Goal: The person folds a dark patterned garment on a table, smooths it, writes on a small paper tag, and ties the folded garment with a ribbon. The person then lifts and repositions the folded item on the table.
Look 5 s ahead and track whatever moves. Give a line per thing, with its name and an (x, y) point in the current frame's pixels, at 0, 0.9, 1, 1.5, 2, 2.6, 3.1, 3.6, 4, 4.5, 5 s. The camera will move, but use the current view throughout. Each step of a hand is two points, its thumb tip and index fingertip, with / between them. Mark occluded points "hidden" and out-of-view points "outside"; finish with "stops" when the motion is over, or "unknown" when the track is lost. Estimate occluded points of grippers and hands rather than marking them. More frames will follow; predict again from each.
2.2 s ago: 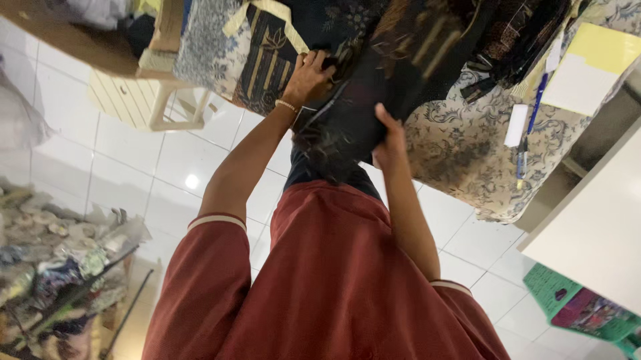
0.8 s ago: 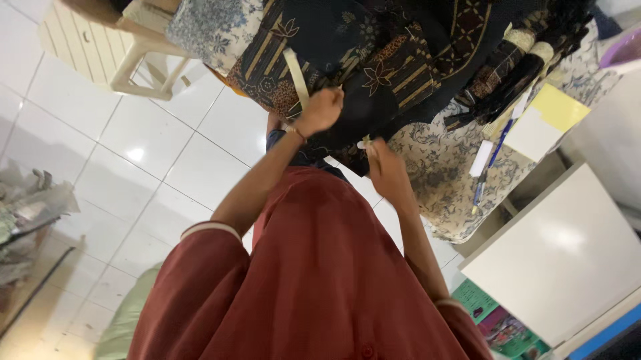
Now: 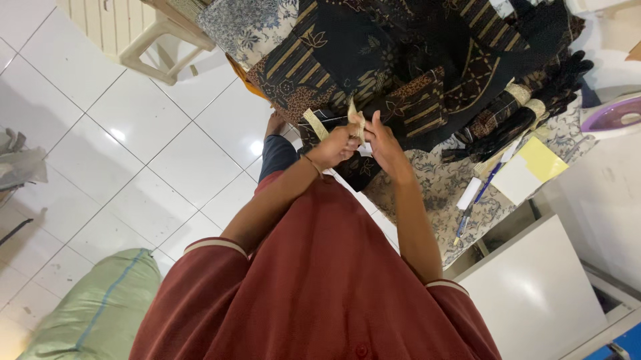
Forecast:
folded dark batik garment bundle: (396, 115) (396, 115) (396, 115) (396, 115) (396, 115) (396, 115) (396, 115) (396, 115) (431, 145) (422, 175) (459, 224)
cream fabric ribbon: (351, 120) (395, 149) (394, 149) (395, 157) (397, 149) (394, 114) (394, 109) (390, 142) (385, 144) (377, 149) (387, 169)
small white paper tag: (366, 148) (395, 163) (397, 161) (396, 170) (390, 167) (384, 153) (384, 152) (385, 160) (382, 161) (373, 166) (374, 146)
left hand: (357, 125)/(363, 138) (373, 162)/(373, 164) (372, 162)/(372, 165) (371, 169)/(367, 169) (404, 126)/(403, 135) (401, 126)/(404, 122) (387, 121)/(400, 96) (386, 134)/(393, 130) (365, 158)/(373, 152) (365, 171)/(369, 148) (380, 171)/(388, 169)
right hand: (378, 112)/(356, 124) (425, 125)/(426, 143) (426, 127)/(426, 145) (425, 136)/(423, 150) (415, 165)/(416, 179) (408, 113)/(407, 110) (392, 131)/(408, 101) (402, 141)/(397, 133) (406, 146)/(403, 135) (376, 176)/(388, 175) (367, 205)/(399, 195)

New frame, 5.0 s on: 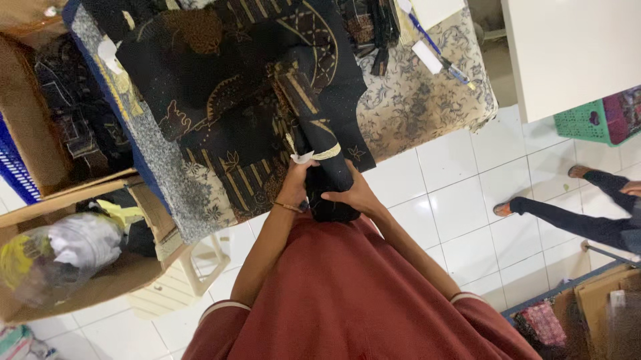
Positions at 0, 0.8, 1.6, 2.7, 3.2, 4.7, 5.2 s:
folded dark batik garment bundle: (312, 140) (399, 15) outside (293, 4) stops
cream fabric ribbon: (320, 155) (375, 77) outside outside outside hidden hidden
small white paper tag: (301, 158) (362, 79) outside outside outside hidden hidden
flat dark batik fabric panel: (235, 100) (235, 100) (235, 100) (241, 93) (174, 124) (204, 125) (232, 121)
left hand: (315, 164)/(318, 156) (375, 75)/(372, 74) (230, 151)/(222, 149) (190, 123)/(181, 127) (93, 202)/(89, 192) unknown
right hand: (324, 193)/(335, 158) (409, 108)/(421, 75) outside (318, 65)/(319, 57) (402, 61)/(395, 34) (339, 59)/(333, 60) (311, 9)/(311, 13)

